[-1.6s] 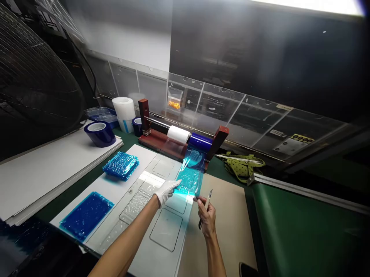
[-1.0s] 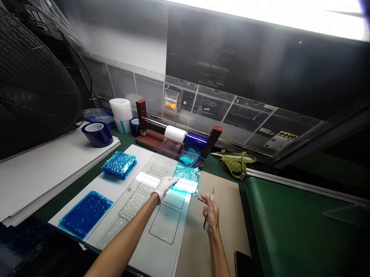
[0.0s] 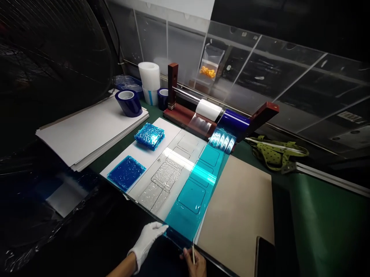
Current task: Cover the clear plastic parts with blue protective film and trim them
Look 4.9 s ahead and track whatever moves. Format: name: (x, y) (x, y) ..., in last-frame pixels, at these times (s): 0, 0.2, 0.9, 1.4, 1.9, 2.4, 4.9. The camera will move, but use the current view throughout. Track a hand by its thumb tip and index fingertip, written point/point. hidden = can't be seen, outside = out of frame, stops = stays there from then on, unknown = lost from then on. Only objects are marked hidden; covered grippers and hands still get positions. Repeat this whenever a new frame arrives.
slim metal craft knife: (193, 253) (187, 255) (179, 214) (163, 182) (169, 197) (176, 215) (219, 230)
long blue protective film strip: (195, 192) (194, 193) (195, 181) stops
left hand: (170, 223)/(164, 232) (165, 225)/(159, 235) (136, 199)/(140, 197) (142, 185)/(147, 179) (138, 184)/(150, 178) (135, 196)/(137, 189) (150, 168)/(147, 161)
right hand: (185, 247)/(183, 258) (180, 249)/(178, 263) (179, 221)/(179, 226) (161, 181)/(160, 183) unknown

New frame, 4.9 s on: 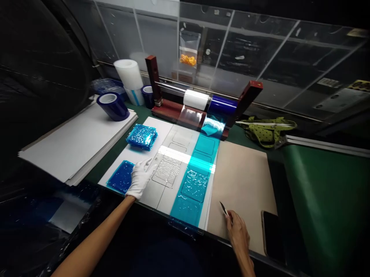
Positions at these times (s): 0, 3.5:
thin stack of blue-filmed parts: (121, 178) (150, 183)
left hand: (148, 167)/(144, 162) (135, 179)/(135, 180)
right hand: (228, 216)/(227, 214) (161, 186)/(162, 182)

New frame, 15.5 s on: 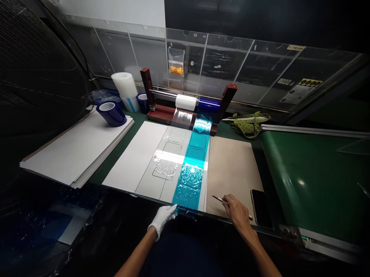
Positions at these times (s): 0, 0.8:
slim metal craft knife: (227, 205) (207, 194)
cut square of blue film with parts: (186, 198) (126, 175)
left hand: (177, 203)/(176, 213) (113, 175)/(115, 178)
right hand: (224, 202)/(223, 202) (209, 196)/(209, 195)

